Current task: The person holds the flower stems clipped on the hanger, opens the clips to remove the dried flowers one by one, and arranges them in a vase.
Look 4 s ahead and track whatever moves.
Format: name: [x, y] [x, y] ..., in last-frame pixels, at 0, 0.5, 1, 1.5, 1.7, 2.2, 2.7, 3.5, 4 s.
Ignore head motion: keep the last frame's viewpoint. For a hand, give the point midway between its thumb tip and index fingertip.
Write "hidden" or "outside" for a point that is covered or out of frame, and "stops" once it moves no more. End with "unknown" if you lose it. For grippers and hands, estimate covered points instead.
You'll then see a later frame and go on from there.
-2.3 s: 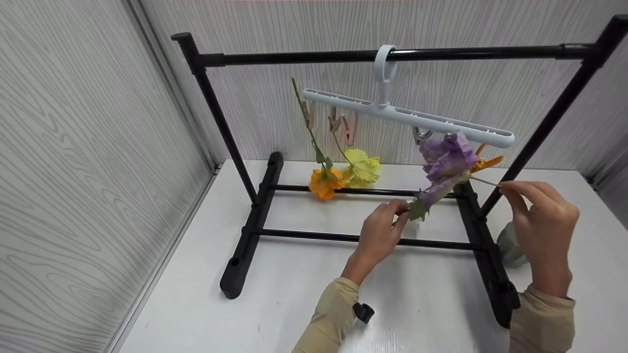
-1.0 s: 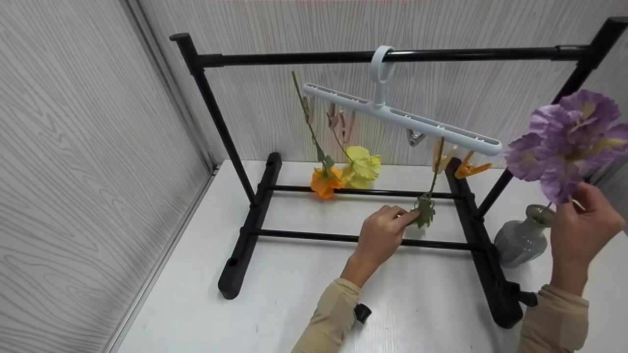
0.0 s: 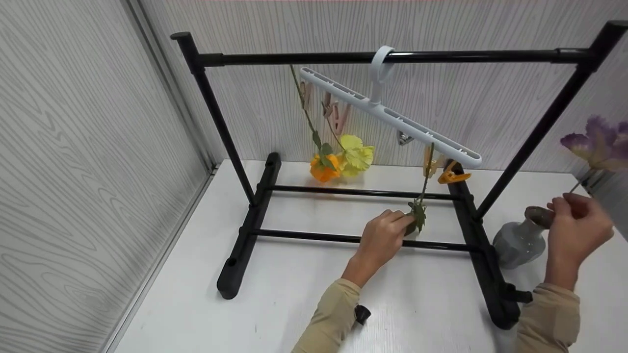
purple flower: [601, 147] [598, 181] stops
right hand: [558, 189] [551, 192] [558, 191] [495, 174] [479, 171] [452, 161] [439, 159] [426, 159] [416, 162]

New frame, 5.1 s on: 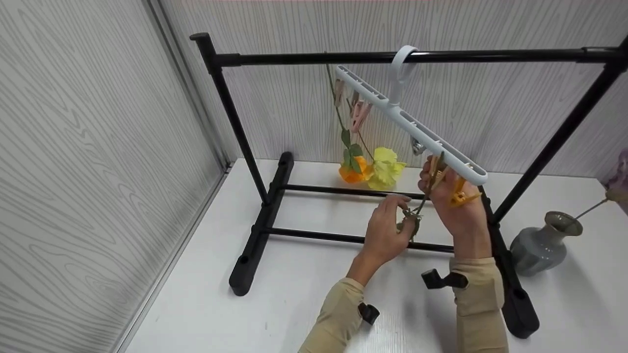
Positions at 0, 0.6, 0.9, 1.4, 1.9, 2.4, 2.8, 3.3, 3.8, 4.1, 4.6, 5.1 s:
white rose with leafy stem: [411, 217] [405, 219] [394, 216] [379, 209] [363, 205] [356, 203] [345, 199] [341, 191] [344, 182] [350, 185] [358, 192] [363, 199]
pale blue clip hanger: [398, 114] [404, 115] [407, 114] [427, 116] stops
left hand: [410, 207] [415, 213] [407, 208] [394, 200] [384, 194] [380, 194] [377, 193] [371, 194] [366, 188] [354, 185] [355, 191] [362, 194]
right hand: [437, 157] [443, 159] [458, 155] [487, 151] [482, 149] [460, 153] [396, 184] [389, 200] [392, 196] [401, 194] [405, 198] [399, 200]

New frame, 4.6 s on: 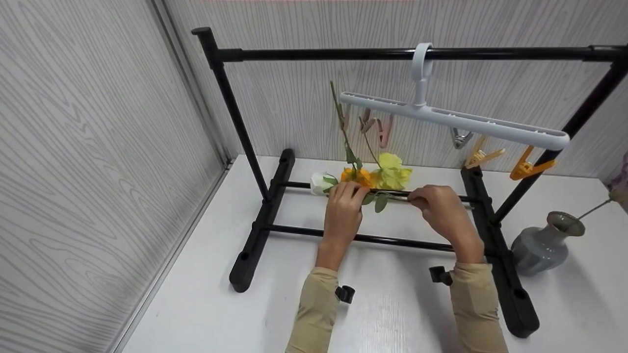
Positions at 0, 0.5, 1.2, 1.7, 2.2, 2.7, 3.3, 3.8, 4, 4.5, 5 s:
white rose with leafy stem: [359, 190] [364, 197] [375, 196] [397, 190] [410, 189] [419, 190] [432, 198] [436, 191] [445, 177] [483, 174] hidden
left hand: [356, 189] [363, 192] [366, 188] [351, 181] [353, 180] [364, 175] [376, 180] [377, 180] [373, 181] [371, 184] unknown
right hand: [407, 196] [400, 198] [407, 191] [439, 186] [449, 188] [458, 191] [465, 199] [474, 194] [484, 192] [509, 192] unknown

